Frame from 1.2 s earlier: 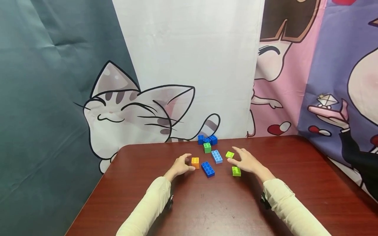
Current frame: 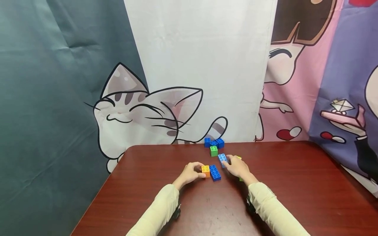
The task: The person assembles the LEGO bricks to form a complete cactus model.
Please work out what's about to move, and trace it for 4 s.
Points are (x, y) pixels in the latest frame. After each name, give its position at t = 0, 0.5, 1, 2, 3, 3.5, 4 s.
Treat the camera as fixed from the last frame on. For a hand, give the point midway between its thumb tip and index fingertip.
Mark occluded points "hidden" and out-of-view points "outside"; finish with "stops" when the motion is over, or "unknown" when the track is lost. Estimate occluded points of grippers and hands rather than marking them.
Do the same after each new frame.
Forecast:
orange square brick: (206, 171) (205, 170) (205, 171) (210, 172) (211, 175) stops
long dark blue brick: (215, 172) (215, 172) (214, 171) (218, 165) (214, 167) stops
right hand: (225, 160) (216, 164) (211, 171) (218, 164) (213, 167) (210, 167) (209, 167)

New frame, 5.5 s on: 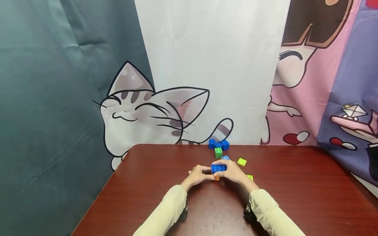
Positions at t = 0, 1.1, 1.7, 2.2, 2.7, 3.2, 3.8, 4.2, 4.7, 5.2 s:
tall lime green square brick: (250, 178) (250, 178) (250, 178) (248, 179) (247, 177) (244, 172) (235, 162) (224, 159) (219, 161) (217, 163)
right hand: (213, 170) (241, 169) (242, 174) (244, 178) (244, 177) (242, 172) (233, 161) (223, 159) (218, 160) (215, 162)

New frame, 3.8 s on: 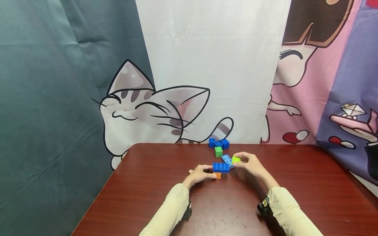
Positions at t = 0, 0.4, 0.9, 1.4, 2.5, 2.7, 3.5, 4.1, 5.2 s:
tall lime green square brick: (236, 161) (225, 158) (220, 160) (218, 162) stops
right hand: (234, 160) (224, 158) (218, 159) (216, 161) (214, 164) (214, 165) (214, 165) (215, 165) (230, 157)

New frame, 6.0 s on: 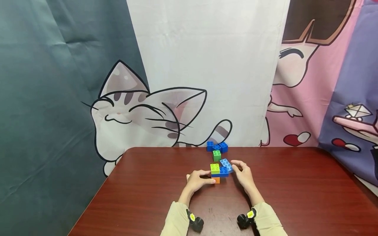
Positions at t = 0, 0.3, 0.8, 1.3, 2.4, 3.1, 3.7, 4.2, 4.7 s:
long light blue brick: (226, 165) (226, 165) (226, 165) (226, 164) (228, 163) (230, 156) (221, 156) (214, 160) (211, 163)
right hand: (232, 165) (232, 164) (229, 166) (229, 167) (231, 165) (234, 157) (224, 157) (217, 160) (214, 163)

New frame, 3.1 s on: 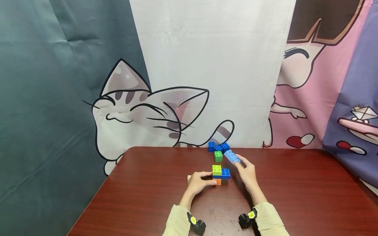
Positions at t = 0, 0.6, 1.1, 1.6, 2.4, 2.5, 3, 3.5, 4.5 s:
long light blue brick: (232, 157) (223, 157) (215, 161) (213, 164) (213, 165) stops
right hand: (235, 159) (226, 158) (218, 161) (216, 164) stops

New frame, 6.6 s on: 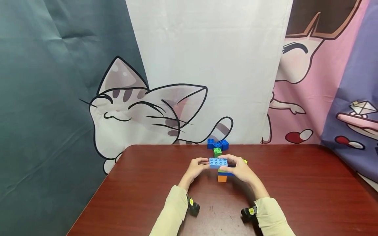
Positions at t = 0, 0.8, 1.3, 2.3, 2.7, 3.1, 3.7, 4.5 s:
small dark blue square brick: (211, 144) (211, 144) (211, 144) (211, 143) (208, 144) (205, 147) (206, 150) (209, 153)
left hand: (210, 164) (214, 155) (209, 154) (210, 143) (209, 145) (207, 147) (205, 148) (207, 151)

